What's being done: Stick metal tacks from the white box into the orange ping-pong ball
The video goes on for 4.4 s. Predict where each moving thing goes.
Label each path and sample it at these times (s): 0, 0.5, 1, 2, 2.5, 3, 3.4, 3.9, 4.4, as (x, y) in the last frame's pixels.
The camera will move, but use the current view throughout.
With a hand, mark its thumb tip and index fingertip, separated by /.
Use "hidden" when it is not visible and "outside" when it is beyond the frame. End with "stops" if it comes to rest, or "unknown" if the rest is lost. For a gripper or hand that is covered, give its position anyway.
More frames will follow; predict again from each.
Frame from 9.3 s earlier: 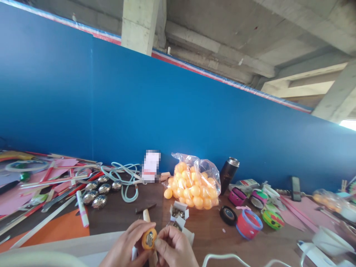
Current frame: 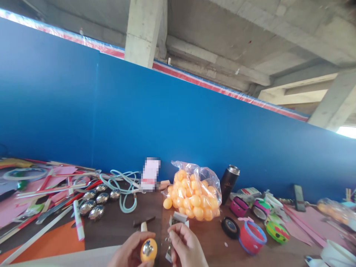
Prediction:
orange ping-pong ball studded with tacks: hidden (151, 259) (148, 251) (147, 242) (146, 248) (147, 251) stops
right hand: (171, 227)/(169, 234) (159, 235)/(160, 243) (157, 241)/(154, 246) (160, 242)/(162, 244) (154, 251)/(154, 253) (152, 254)/(153, 255) (153, 252)/(155, 256) (153, 253)/(156, 255) (153, 255)/(156, 256)

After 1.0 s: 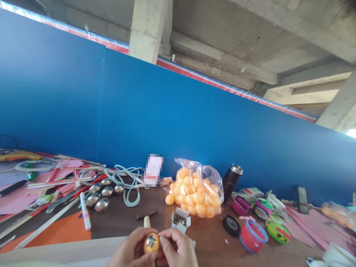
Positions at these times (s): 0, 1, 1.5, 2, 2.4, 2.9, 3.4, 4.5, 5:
orange ping-pong ball studded with tacks: (151, 243) (150, 234) (149, 240) (151, 243) (151, 243) stops
right hand: (160, 234)/(157, 238) (163, 235)/(164, 237) (157, 243)/(157, 245) (155, 246)/(156, 247) (157, 244)/(158, 248) (157, 245)/(159, 247) stops

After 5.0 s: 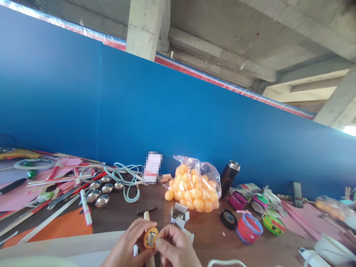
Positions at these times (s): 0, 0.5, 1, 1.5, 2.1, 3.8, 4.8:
right hand: (156, 239)/(158, 241) (157, 239)/(158, 241) (156, 238)/(158, 241) (155, 238)/(159, 241) (154, 238)/(160, 242) (155, 235)/(159, 238) (160, 230)/(156, 239)

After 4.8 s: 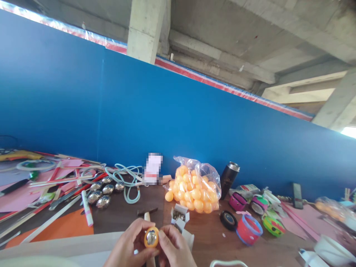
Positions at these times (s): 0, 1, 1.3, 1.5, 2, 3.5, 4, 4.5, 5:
left hand: (157, 248)/(156, 232) (155, 246)/(155, 233) (155, 245)/(155, 232) (156, 248)/(157, 234) (156, 247)/(157, 231) (152, 247)/(156, 229) (146, 249)/(155, 231) stops
right hand: (160, 230)/(157, 239) (158, 231)/(147, 249) (158, 234)/(149, 248) (160, 231)/(151, 250) (161, 229)/(151, 246) (157, 236)/(147, 250) (155, 237)/(145, 247) (154, 239)/(145, 246) (150, 247)/(150, 238)

